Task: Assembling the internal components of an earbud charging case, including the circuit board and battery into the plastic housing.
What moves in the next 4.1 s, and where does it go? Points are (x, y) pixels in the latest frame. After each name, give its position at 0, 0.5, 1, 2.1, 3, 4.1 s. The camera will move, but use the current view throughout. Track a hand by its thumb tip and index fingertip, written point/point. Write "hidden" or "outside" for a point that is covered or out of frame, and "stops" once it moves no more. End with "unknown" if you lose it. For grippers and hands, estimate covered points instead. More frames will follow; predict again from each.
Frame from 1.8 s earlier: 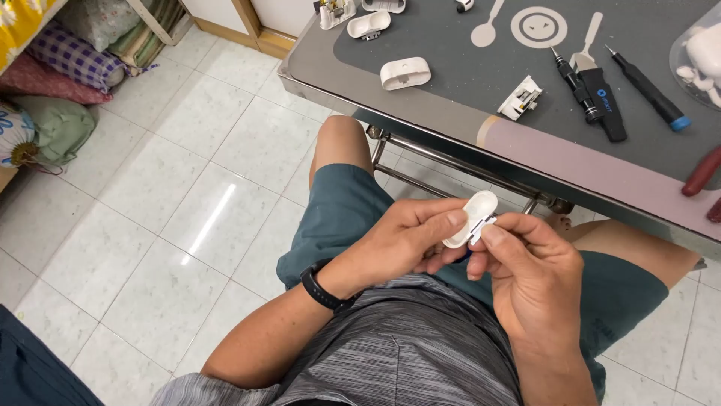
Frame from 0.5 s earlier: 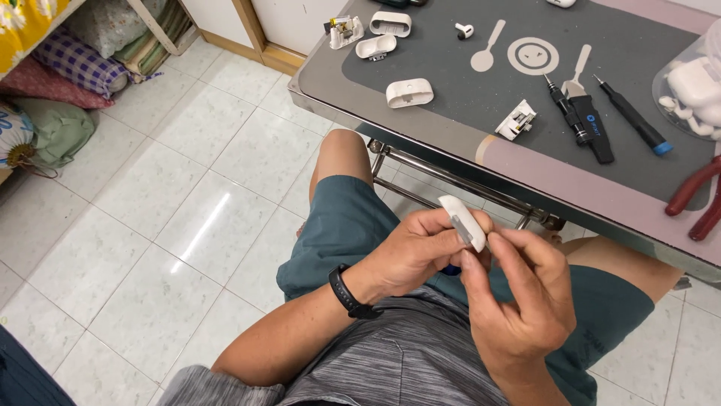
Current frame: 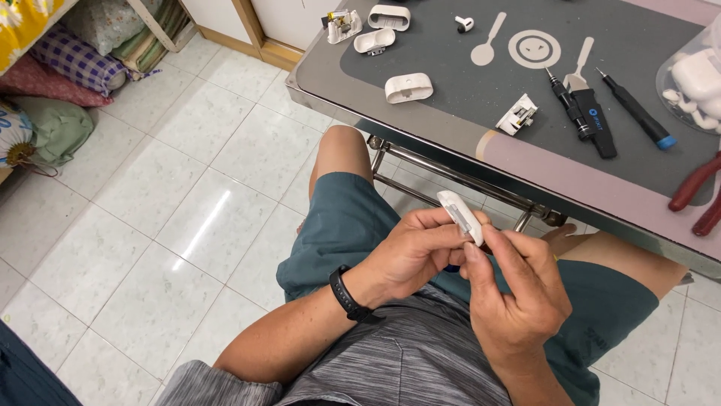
white hinged case lid: (461, 217) (463, 226) (463, 233) (462, 239) (463, 236) (481, 227)
left hand: (468, 228)/(490, 222) (470, 240)/(487, 231) (467, 249)/(463, 261) (454, 257)/(419, 260) (462, 219)/(483, 208) (473, 231)/(476, 203)
right hand: (474, 243)/(489, 227) (481, 244)/(486, 239) (483, 247)/(478, 256) (480, 248)/(469, 253) (481, 244)/(473, 255) (471, 259)/(464, 264)

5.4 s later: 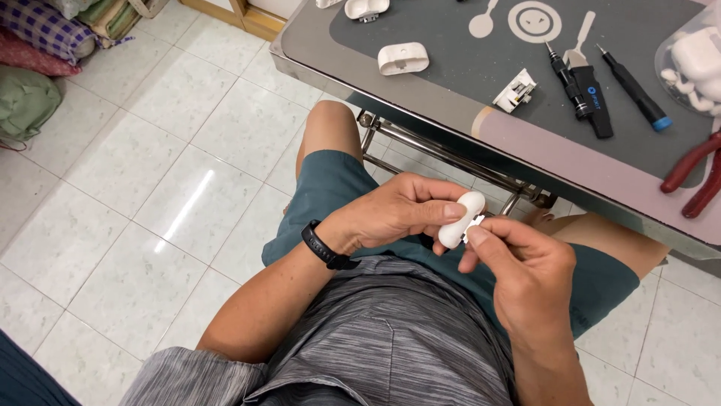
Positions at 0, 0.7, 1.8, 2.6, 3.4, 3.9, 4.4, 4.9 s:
white hinged case lid: (462, 219) (463, 212) (462, 223) (468, 225) (467, 221) (473, 167) (483, 55) (463, 34)
left hand: (459, 211)/(484, 211) (462, 203)/(490, 197) (454, 218)/(487, 193) (459, 221)/(496, 191) (460, 221)/(495, 193) (470, 183)/(499, 142) (481, 73)/(496, 33) (466, 48)/(470, 15)
right hand: (474, 231)/(464, 237) (480, 223)/(472, 218) (475, 227)/(471, 227) (475, 228)/(473, 234) (477, 228)/(471, 238) (485, 183)/(474, 191) (583, 77)/(547, 65) (551, 103)/(505, 89)

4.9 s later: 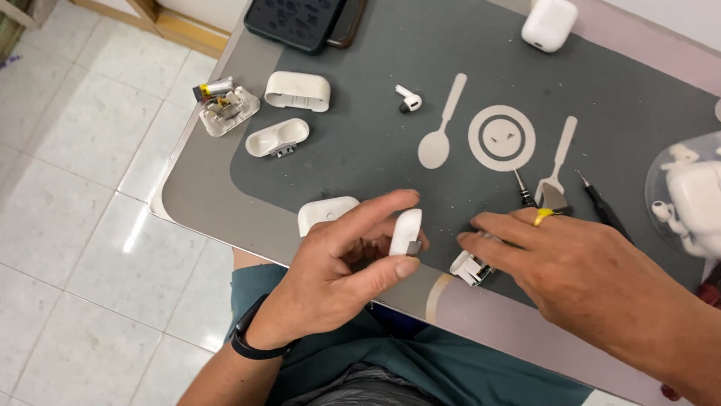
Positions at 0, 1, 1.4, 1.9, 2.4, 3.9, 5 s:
white hinged case lid: (406, 232) (438, 237) (456, 230) (456, 234) (461, 234) stops
inner case frame with circuit board and battery: (474, 262) (473, 243) (494, 247) (496, 242) (481, 258) (472, 246) (475, 248)
left hand: (410, 262)/(414, 196) (444, 272)/(446, 196) (453, 262)/(450, 187) (454, 261)/(467, 209) (450, 258)/(460, 211) (465, 253)/(461, 198) (476, 257)/(461, 244)
right hand: (523, 259)/(467, 243) (486, 274)/(470, 224) (519, 275)/(478, 245) (515, 275)/(490, 239) (524, 260)/(513, 225) (486, 251)/(494, 217) (484, 256)/(498, 228)

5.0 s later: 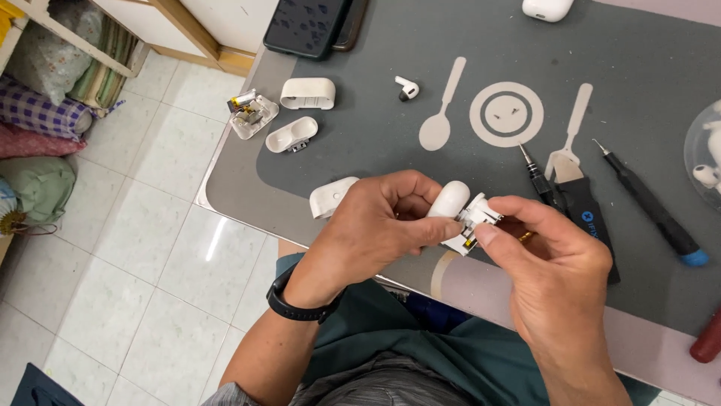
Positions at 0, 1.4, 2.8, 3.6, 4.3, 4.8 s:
white hinged case lid: (448, 202) (439, 216) (442, 215) (444, 220) (446, 221) (451, 223)
inner case frame with circuit board and battery: (472, 223) (460, 238) (470, 230) (468, 237) (468, 243) (466, 248)
left hand: (460, 227)/(448, 216) (451, 240)/(435, 238) (452, 236)/(449, 223) (451, 242)/(435, 243) (450, 240)/(450, 240) (443, 240)/(467, 221)
right hand: (480, 230)/(494, 203) (467, 243)/(470, 225) (467, 229)/(478, 196) (473, 237)/(481, 207) (475, 242)/(484, 208) (476, 246)/(481, 211)

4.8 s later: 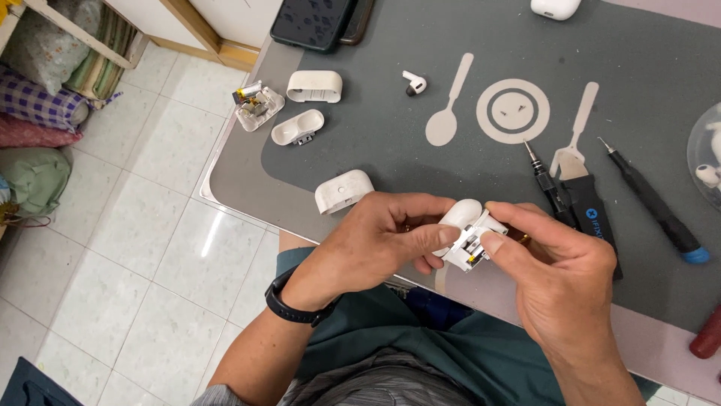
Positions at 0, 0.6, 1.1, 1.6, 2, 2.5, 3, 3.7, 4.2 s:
white hinged case lid: (460, 217) (471, 215) (460, 218) (476, 224) (385, 230) (233, 207) (254, 189) (348, 153) (402, 167)
inner case frame with circuit board and battery: (474, 241) (479, 238) (480, 234) (491, 241) (410, 253) (254, 213) (274, 200) (377, 158) (434, 172)
white outer case shell: (344, 191) (344, 191) (344, 191) (344, 191) (344, 191) (345, 192) (363, 178) (380, 242) (405, 261)
left hand: (454, 232)/(476, 215) (458, 233)/(478, 204) (464, 241)/(467, 223) (474, 253)/(467, 200) (392, 255)/(407, 213) (233, 221)/(247, 188) (250, 203)/(268, 173) (359, 171)/(346, 132) (412, 190)/(393, 146)
right hand: (483, 240)/(489, 205) (492, 238)/(504, 203) (486, 242)/(510, 200) (508, 241)/(530, 200) (496, 212)/(491, 182) (382, 205)/(349, 185) (379, 197)/(371, 164) (370, 268)/(384, 226) (408, 247)/(404, 227)

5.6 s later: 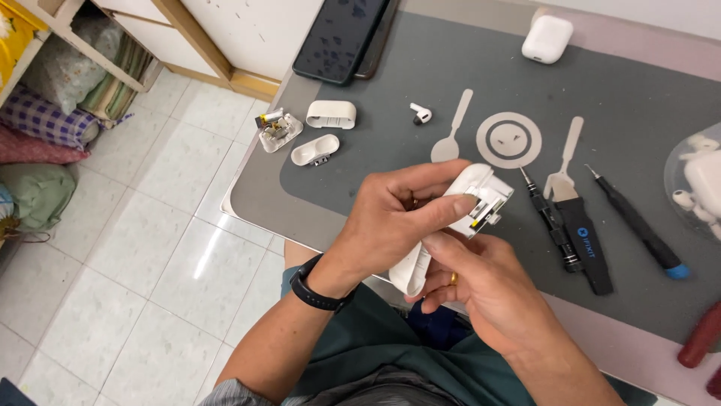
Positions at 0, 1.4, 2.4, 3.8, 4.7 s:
white hinged case lid: (465, 185) (379, 192) (389, 199) (376, 193) (362, 185)
inner case frame with circuit board and battery: (484, 204) (404, 176) (411, 180) (395, 169) (378, 161)
white outer case shell: (410, 268) (459, 247) (475, 216) (479, 209) (481, 212)
left hand: (468, 202)/(480, 175) (392, 161)/(420, 164) (398, 167)/(418, 156) (372, 178)/(401, 159) (354, 173)/(375, 173)
right hand: (426, 233)/(409, 265) (476, 239)/(461, 217) (490, 208)/(481, 198) (488, 211)/(487, 183) (492, 211)/(481, 187)

